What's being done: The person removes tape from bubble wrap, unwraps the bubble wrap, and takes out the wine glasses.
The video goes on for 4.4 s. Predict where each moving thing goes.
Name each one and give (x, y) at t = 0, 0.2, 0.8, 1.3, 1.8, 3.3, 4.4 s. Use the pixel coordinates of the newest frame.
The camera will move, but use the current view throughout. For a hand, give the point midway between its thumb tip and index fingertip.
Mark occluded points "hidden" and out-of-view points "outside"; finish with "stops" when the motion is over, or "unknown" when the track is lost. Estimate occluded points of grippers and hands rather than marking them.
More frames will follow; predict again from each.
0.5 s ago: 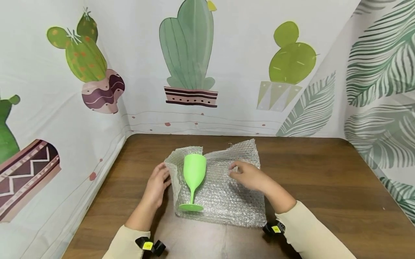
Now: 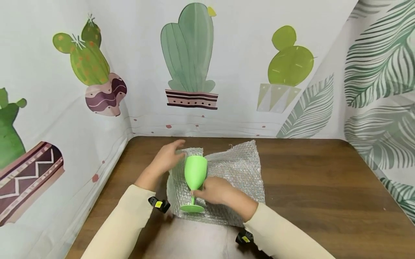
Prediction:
green plastic wine glass: (195, 180) (195, 181) (205, 180) (209, 179) (213, 179) (263, 148) (296, 153)
clear bubble wrap sheet: (214, 178) (214, 179) (210, 180) (204, 181) (203, 180) (207, 180) (207, 180)
left hand: (186, 148) (186, 151) (170, 153) (164, 161) (162, 159) (194, 172) (200, 188)
right hand: (201, 197) (200, 201) (209, 200) (213, 199) (215, 197) (258, 165) (291, 163)

